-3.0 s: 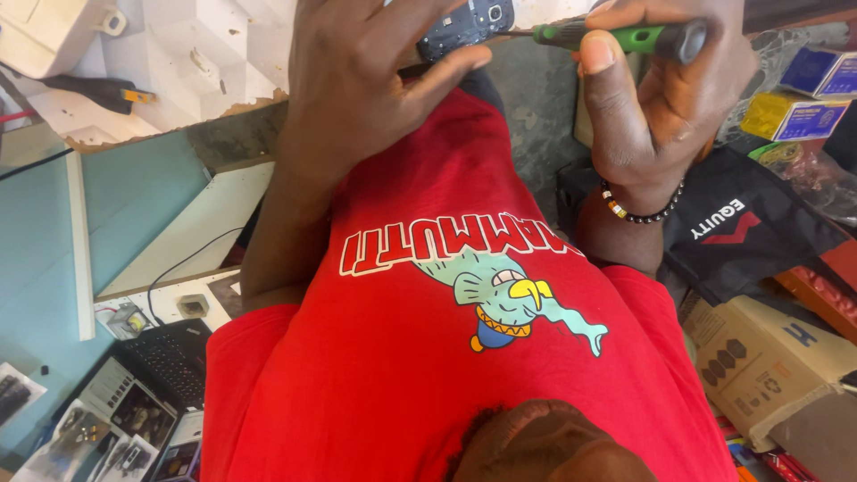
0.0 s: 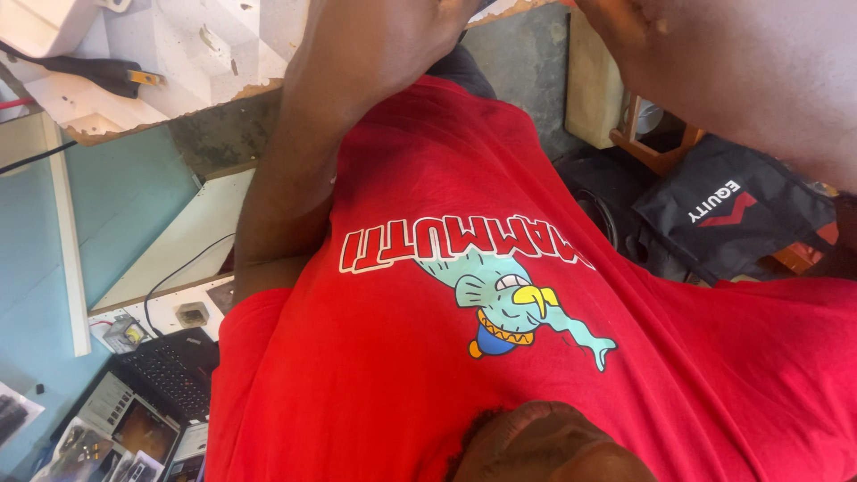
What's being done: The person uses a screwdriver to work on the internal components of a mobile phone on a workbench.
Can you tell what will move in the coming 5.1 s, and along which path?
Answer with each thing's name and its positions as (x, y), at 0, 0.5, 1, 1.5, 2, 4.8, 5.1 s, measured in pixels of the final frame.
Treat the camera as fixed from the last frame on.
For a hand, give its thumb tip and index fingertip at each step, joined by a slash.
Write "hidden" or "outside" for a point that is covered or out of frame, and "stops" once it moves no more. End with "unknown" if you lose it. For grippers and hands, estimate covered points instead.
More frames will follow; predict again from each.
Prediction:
opened dark mobile phone: hidden outside outside (450, 2) (445, 4) hidden outside

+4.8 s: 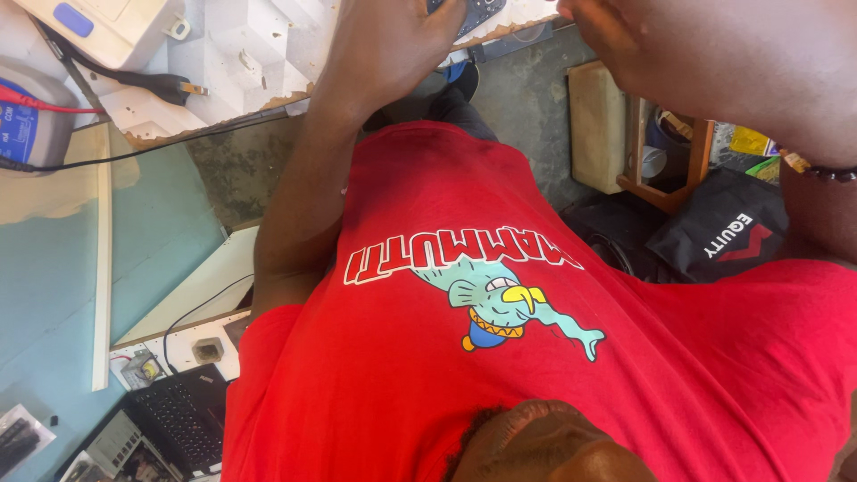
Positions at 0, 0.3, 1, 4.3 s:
opened dark mobile phone: hidden (459, 10) (446, 16) (412, 26)
right hand: (575, 16)/(586, 10) (627, 23)/(635, 10) outside outside

